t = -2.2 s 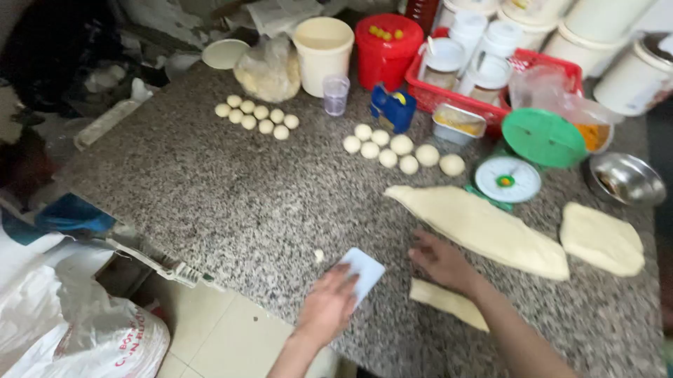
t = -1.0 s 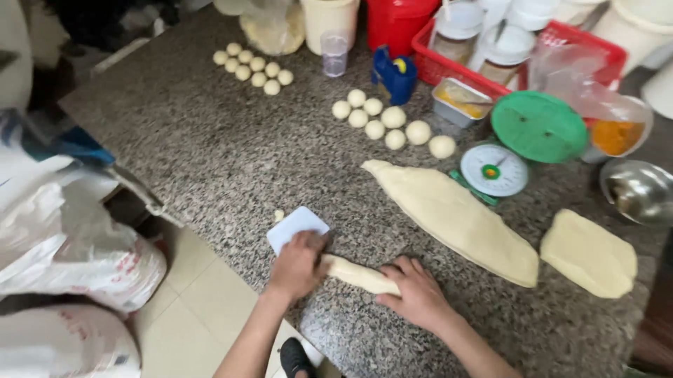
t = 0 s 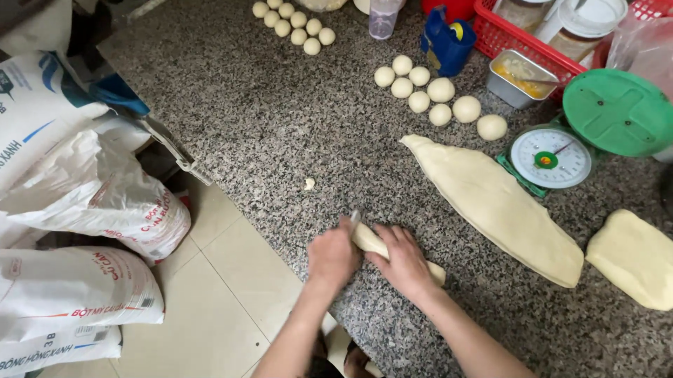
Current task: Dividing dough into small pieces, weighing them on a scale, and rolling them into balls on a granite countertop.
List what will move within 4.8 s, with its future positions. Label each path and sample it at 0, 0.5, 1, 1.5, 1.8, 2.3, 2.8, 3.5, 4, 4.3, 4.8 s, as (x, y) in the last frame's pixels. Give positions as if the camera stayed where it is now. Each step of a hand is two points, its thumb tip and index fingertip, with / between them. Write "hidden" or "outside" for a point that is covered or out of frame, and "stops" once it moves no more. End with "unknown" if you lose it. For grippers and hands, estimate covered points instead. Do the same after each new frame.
pale blue plastic dough scraper: (353, 224) (373, 233) (386, 230) (354, 231) (373, 220) (380, 205) (366, 208) (293, 204) (291, 201) (327, 196) (374, 200)
short dough log: (391, 252) (396, 248) (403, 256) (418, 270) stops
small dough piece: hidden (361, 228) (361, 228) (392, 202) (542, 159) (628, 137) (627, 137) (446, 158) (318, 207) (398, 190) (620, 149)
left hand: (351, 240)/(349, 228) (361, 257)/(361, 235) (372, 239)/(376, 224) (338, 250)/(340, 236) (357, 237)/(357, 225) (364, 224)/(366, 209) (354, 223)/(358, 206) (292, 218)/(281, 196) (292, 215)/(287, 206) (323, 214)/(317, 198) (355, 214)/(360, 200)
right hand: (371, 256)/(376, 230) (380, 251)/(377, 238) (380, 261)/(378, 234) (386, 212)/(390, 197) (520, 171)/(557, 135) (612, 148)/(660, 115) (638, 126)/outside (441, 163)/(442, 143) (320, 211)/(314, 202) (395, 196)/(399, 178) (619, 153)/(648, 131)

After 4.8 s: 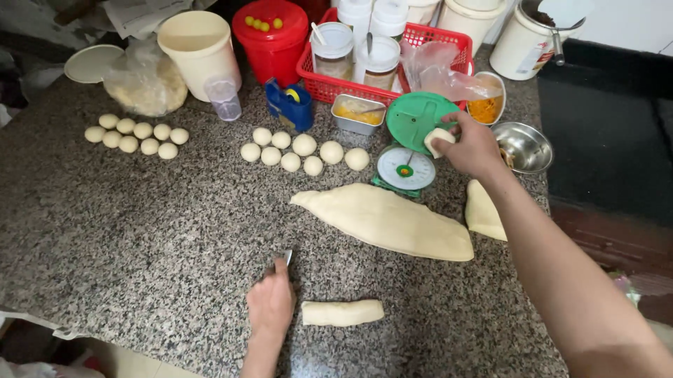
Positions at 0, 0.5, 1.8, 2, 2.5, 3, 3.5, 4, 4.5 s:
pale blue plastic dough scraper: (287, 259) (293, 258) (314, 297) (289, 308) (229, 329) (231, 322) (228, 317) (247, 291) (282, 274)
short dough log: (343, 313) (343, 313) (343, 313) (343, 313) (343, 313) (343, 313) (335, 308) (286, 287) (291, 280)
small dough piece: (439, 141) (442, 138) (321, 246) (317, 260) (287, 312) (181, 172) (200, 210) stops
left hand: (275, 281)/(274, 266) (280, 278)/(280, 262) (293, 309)/(299, 292) (259, 313)/(270, 305) (215, 345)/(222, 326) (214, 333)/(220, 320) (213, 335)/(221, 311) (243, 312)/(242, 296) (271, 303)/(267, 279)
right hand: (438, 145)/(447, 123) (445, 133)/(461, 117) (322, 247)/(314, 236) (315, 264)/(310, 258) (285, 319)/(283, 313) (171, 180)/(176, 148) (338, 322)/(338, 287) (284, 303)/(290, 263) (297, 288)/(290, 278)

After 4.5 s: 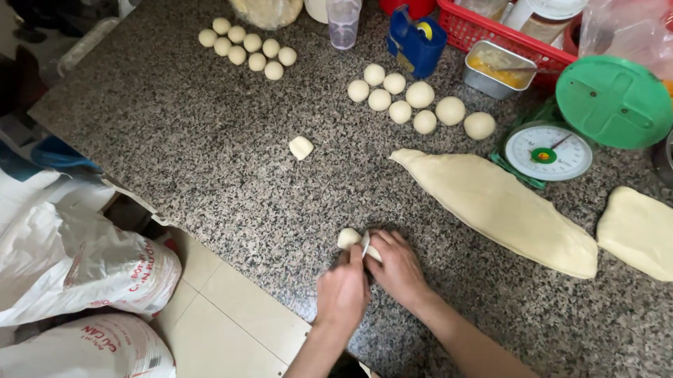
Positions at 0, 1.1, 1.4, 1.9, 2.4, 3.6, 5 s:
pale blue plastic dough scraper: (365, 244) (334, 257) (337, 249) (337, 243) (337, 243) (355, 243) (348, 250)
short dough log: (373, 252) (389, 277) (389, 277) (389, 277) (389, 277) (378, 258) (392, 277)
small dough piece: (348, 238) (391, 213) (597, 137) (615, 133) (611, 129) (324, 166) (324, 166)
left hand: (348, 270)/(348, 244) (323, 279)/(319, 250) (323, 270)/(321, 244) (320, 261)/(321, 244) (319, 261)/(323, 249) (352, 264)/(348, 247) (332, 268)/(333, 248)
right hand: (371, 259)/(367, 246) (383, 225)/(392, 205) (584, 149)/(626, 109) (608, 144)/(643, 115) (615, 122)/(652, 114) (379, 268)/(381, 252) (437, 208)/(449, 174)

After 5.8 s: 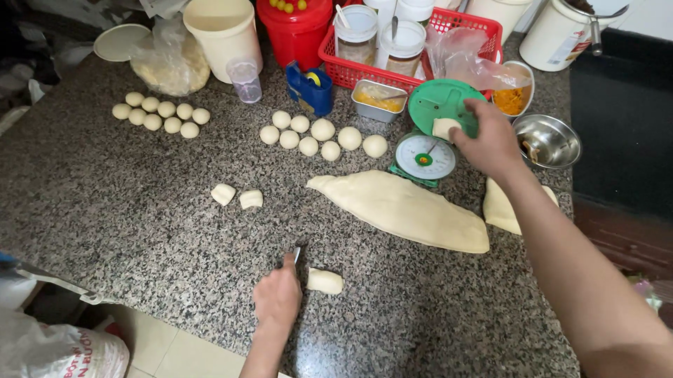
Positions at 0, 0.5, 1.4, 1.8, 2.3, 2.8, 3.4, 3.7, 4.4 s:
pale blue plastic dough scraper: (297, 255) (297, 256) (310, 234) (325, 226) (288, 293) (294, 277) stops
small dough piece: (446, 128) (449, 126) (320, 242) (327, 244) (338, 240) (230, 232) (156, 198) (164, 204) hidden
left hand: (289, 269)/(283, 257) (288, 277)/(286, 260) (303, 252)/(305, 240) (317, 242)/(318, 228) (286, 299)/(264, 271) (221, 234)/(223, 219) (149, 198)/(154, 195) (166, 184)/(165, 188) (164, 210)/(157, 213)
right hand: (455, 133)/(469, 103) (448, 132)/(461, 124) (315, 249)/(317, 238) (322, 251)/(321, 240) (340, 223)/(326, 232) (234, 223)/(234, 218) (199, 213)/(199, 190) (193, 213)/(200, 189) (187, 209)/(190, 186)

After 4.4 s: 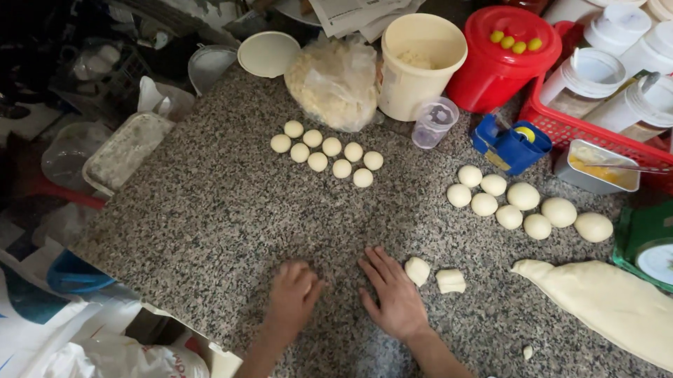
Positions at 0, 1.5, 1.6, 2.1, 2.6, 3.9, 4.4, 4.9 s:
small dough piece: hidden hidden hidden hidden hidden hidden (282, 280) (268, 265)
left hand: (322, 282)/(312, 284) (294, 229)/(293, 235) (314, 251)/(310, 258) (322, 278)/(314, 279) (319, 284)/(310, 288) (312, 290)/(306, 290) (296, 273)/(289, 274) (279, 252)/(276, 256)

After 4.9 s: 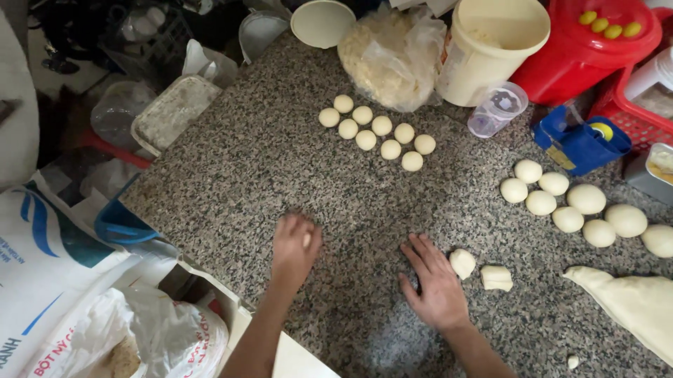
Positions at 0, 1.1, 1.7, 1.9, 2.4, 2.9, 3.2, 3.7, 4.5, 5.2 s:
small dough piece: (463, 264) (463, 264) (463, 264) (463, 264) (463, 264) (463, 264) (463, 264) (463, 264) (459, 255) (351, 266)
small dough piece: (305, 239) hidden (304, 250) (305, 258) (307, 275) (305, 276) (303, 276) (313, 127) (310, 134) (310, 134)
left hand: (316, 228)/(313, 231) (340, 279)/(335, 277) (320, 243)/(316, 246) (344, 275)/(334, 276) (322, 272)/(316, 267) (327, 289)/(321, 272) (314, 284)/(308, 255) (319, 135)/(313, 109) (325, 243)/(312, 213) (328, 280)/(318, 257)
right hand: (399, 275)/(405, 245) (400, 274)/(403, 245) (400, 272)/(404, 243) (400, 272)/(405, 243) (400, 271)/(404, 242) (399, 271)/(404, 241) (402, 275)/(403, 243) (397, 285)/(402, 253) (430, 269)/(433, 259) (345, 260)/(353, 252)

